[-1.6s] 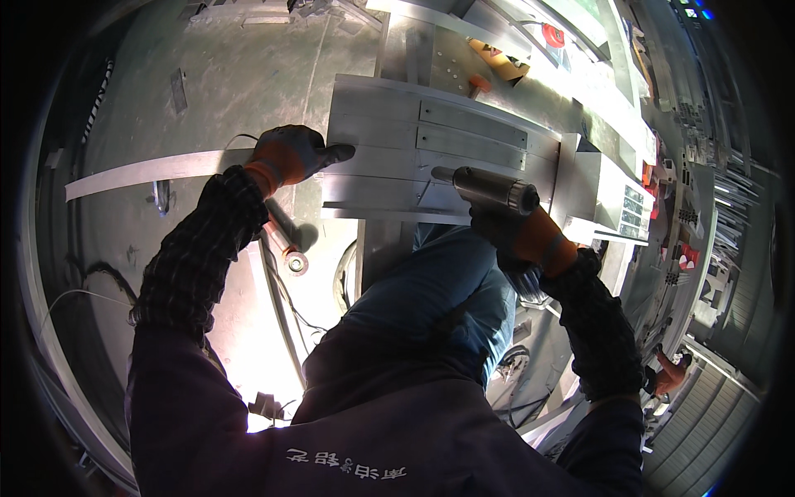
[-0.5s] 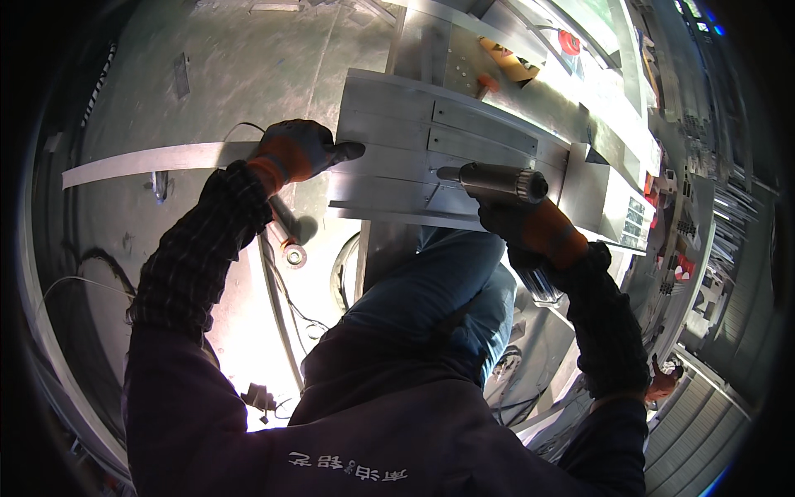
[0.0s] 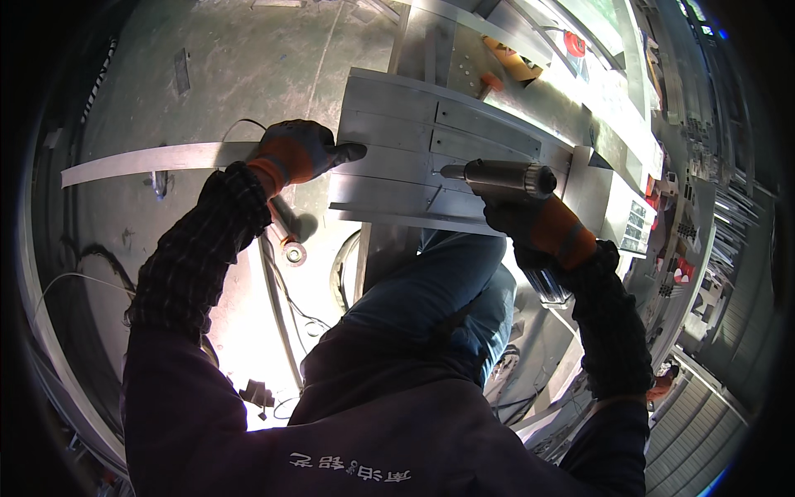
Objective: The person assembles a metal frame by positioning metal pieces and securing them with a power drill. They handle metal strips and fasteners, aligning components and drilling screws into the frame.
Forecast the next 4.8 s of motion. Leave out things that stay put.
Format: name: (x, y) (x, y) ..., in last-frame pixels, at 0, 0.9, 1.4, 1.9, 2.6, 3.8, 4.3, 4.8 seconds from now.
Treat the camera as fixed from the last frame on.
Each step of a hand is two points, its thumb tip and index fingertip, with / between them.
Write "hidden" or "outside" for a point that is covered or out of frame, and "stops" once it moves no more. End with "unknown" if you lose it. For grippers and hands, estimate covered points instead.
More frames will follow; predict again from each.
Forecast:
pneumatic rivet gun: (512, 186) (476, 193) (489, 186) (474, 274) (683, 272) (619, 242) stops
small rectangular metal plate: (483, 148) (483, 148) (483, 148) (483, 148) (483, 148) (483, 148) (483, 148) (467, 152)
left hand: (362, 152)/(316, 161) (361, 154)/(318, 160) (361, 153)/(317, 159) (360, 150)/(312, 161) (341, 147)/(301, 155) (303, 136)/(302, 132) (287, 140)/(286, 135) (215, 142)/(213, 141)
right hand: (493, 218)/(486, 200) (467, 224)/(458, 195) (471, 211)/(461, 179) (470, 275)/(455, 244) (669, 264)/(684, 248) (630, 242)/(642, 234) (571, 221)/(583, 203) (497, 173)/(497, 152)

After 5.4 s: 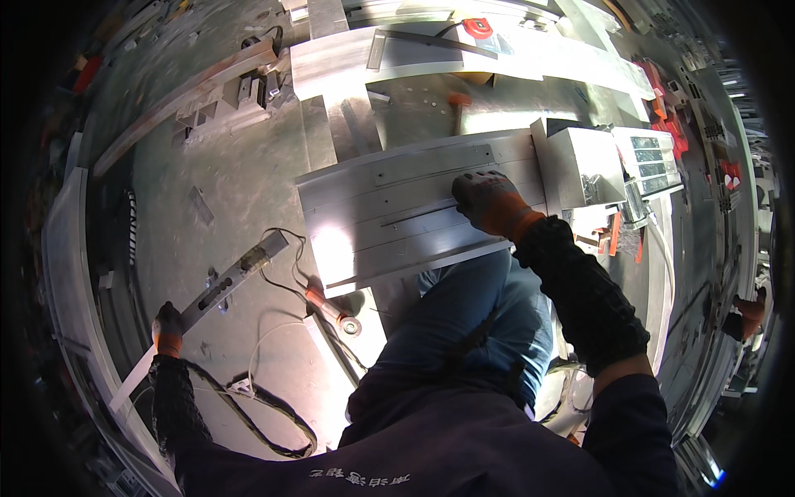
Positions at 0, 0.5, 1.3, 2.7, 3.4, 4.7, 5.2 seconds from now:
long slotted metal strip: (199, 307) (226, 280) (294, 308) (182, 310) (184, 300) (246, 246) (232, 251)
small rectangular metal plate: (441, 209) (471, 190) (437, 271) (260, 227) (272, 247) hidden hidden
left hand: (171, 305)/(174, 309) (200, 266)/(208, 275) (283, 266)/(282, 275) (174, 329)/(167, 318) (179, 311)/(174, 299) (284, 242)/(277, 234) (317, 219)/(302, 219)
right hand: (465, 203)/(462, 195) (502, 238)/(513, 194) (469, 278)/(458, 238) (587, 170)/(598, 157) (604, 161)/(601, 156) (525, 273)/(522, 248) (477, 288)/(476, 267)

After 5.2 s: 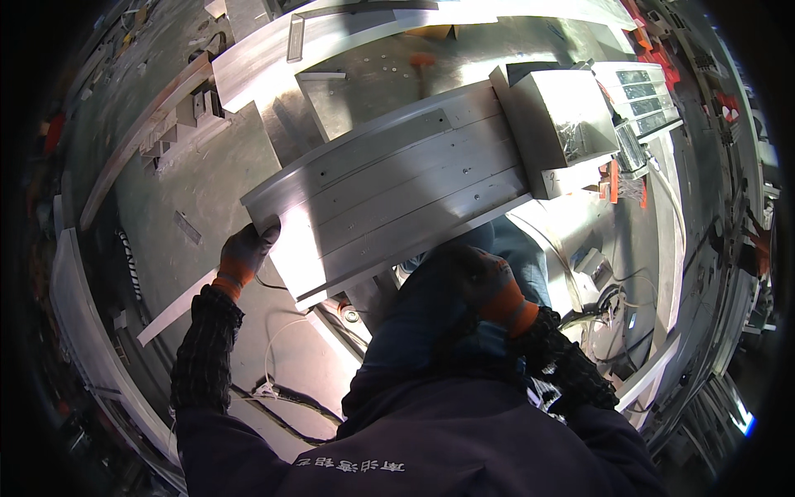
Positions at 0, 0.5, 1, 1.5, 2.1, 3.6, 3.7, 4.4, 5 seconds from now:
right hand: (454, 274)/(450, 250) (458, 254)/(450, 236) (475, 146)/(473, 140) (460, 148)/(461, 134) (550, 101)/(553, 94) (349, 183)/(342, 175) (348, 184)/(340, 176) (354, 202)/(343, 195) (361, 202)/(346, 196)

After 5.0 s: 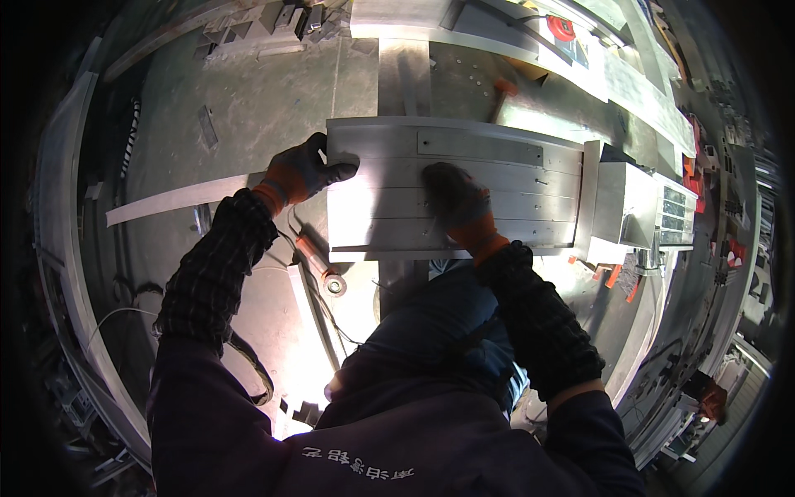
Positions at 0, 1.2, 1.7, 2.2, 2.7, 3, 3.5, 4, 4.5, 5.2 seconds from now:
pneumatic rivet gun: (652, 244) (652, 244) (652, 244) (652, 244) (651, 239) (650, 237) (657, 215) (619, 269) (597, 221) (586, 204)
left hand: (354, 173)/(328, 153) (355, 172)/(329, 154) (353, 172)/(328, 152) (354, 172)/(327, 154) (337, 173)/(314, 159) (330, 172)/(315, 156) (327, 173)/(308, 159) (346, 167)/(322, 151) stops
right hand: (440, 187)/(429, 174) (447, 173)/(444, 161) (436, 174)/(429, 167) (427, 192)/(424, 181) (638, 193)/(648, 180) (649, 218)/(667, 208) (644, 215)/(652, 202) (601, 279)/(604, 246) (572, 234)/(572, 218) (566, 223)/(559, 191)

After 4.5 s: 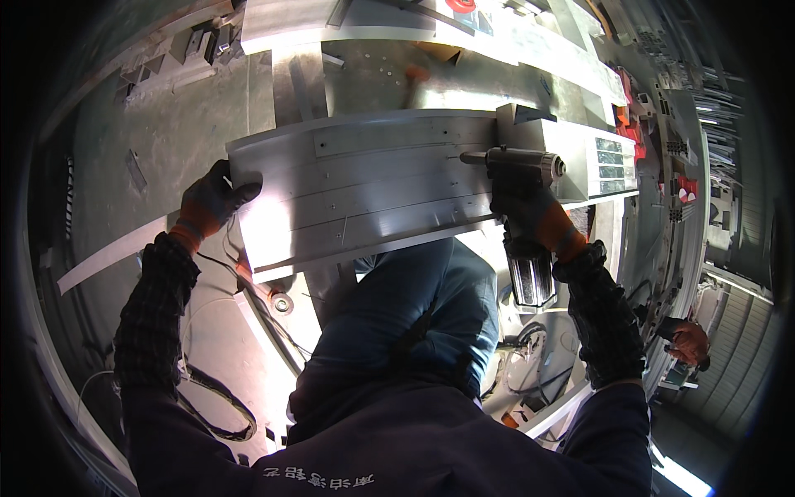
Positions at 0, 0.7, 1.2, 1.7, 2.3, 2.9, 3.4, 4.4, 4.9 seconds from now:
pneumatic rivet gun: (520, 184) (504, 170) (503, 170) (512, 167) (470, 144) (397, 173) (364, 168) (439, 125) (496, 150)
left hand: (257, 187)/(235, 173) (259, 186)/(236, 173) (259, 187)/(237, 174) (261, 186)/(238, 172) (264, 188)/(240, 175) (268, 186)/(243, 171) (268, 187)/(243, 169) (270, 188)/(246, 172) (256, 203)/(236, 182)
right hand: (496, 203)/(494, 187) (487, 193)/(475, 162) (480, 194)/(468, 167) (490, 181)/(480, 162) (447, 166)/(442, 157) (385, 206)/(379, 191) (373, 201)/(361, 175) (422, 146)/(404, 121) (454, 157)/(447, 126)

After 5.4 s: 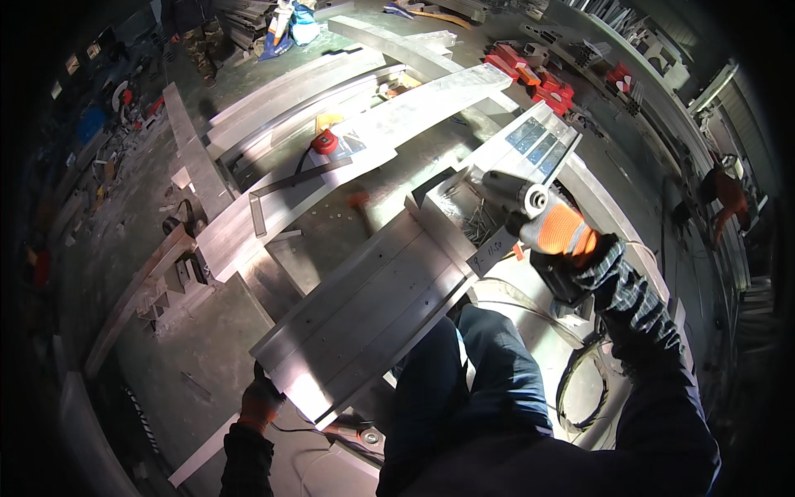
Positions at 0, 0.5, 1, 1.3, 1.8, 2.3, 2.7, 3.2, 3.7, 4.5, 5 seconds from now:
pneumatic rivet gun: (524, 206) (499, 168) (500, 185) (501, 194) (503, 225) (503, 225) (503, 225) (503, 225) (503, 225) (503, 225) hidden
long slotted metal strip: (216, 442) (216, 442) (228, 429) (223, 433) (216, 474) (230, 447) (244, 440) (255, 433) (271, 429) (241, 450) (200, 472)
small rectangular metal plate: (352, 281) (352, 281) (352, 281) (352, 281) (341, 292) (342, 293) (345, 303) (332, 352) (347, 366) (298, 379) (237, 395)
left hand: (279, 396)/(252, 362) (275, 397)/(268, 391) (249, 417)/(246, 412) (234, 429)/(229, 424) (213, 483)/(212, 482) (237, 459)/(229, 454) (244, 447)/(241, 443) (260, 424)/(260, 421) (268, 431)/(268, 427) (237, 462)/(235, 457) (199, 486)/(195, 478)
right hand: (500, 220)/(492, 199) (495, 172)/(499, 163) (491, 189)/(497, 159) (451, 185)/(450, 167) (361, 285)/(352, 275) (358, 285)/(355, 275) (371, 295)/(362, 282) (366, 346)/(334, 328) (368, 365)/(334, 337) (372, 286)/(364, 248) (468, 208)/(468, 197)

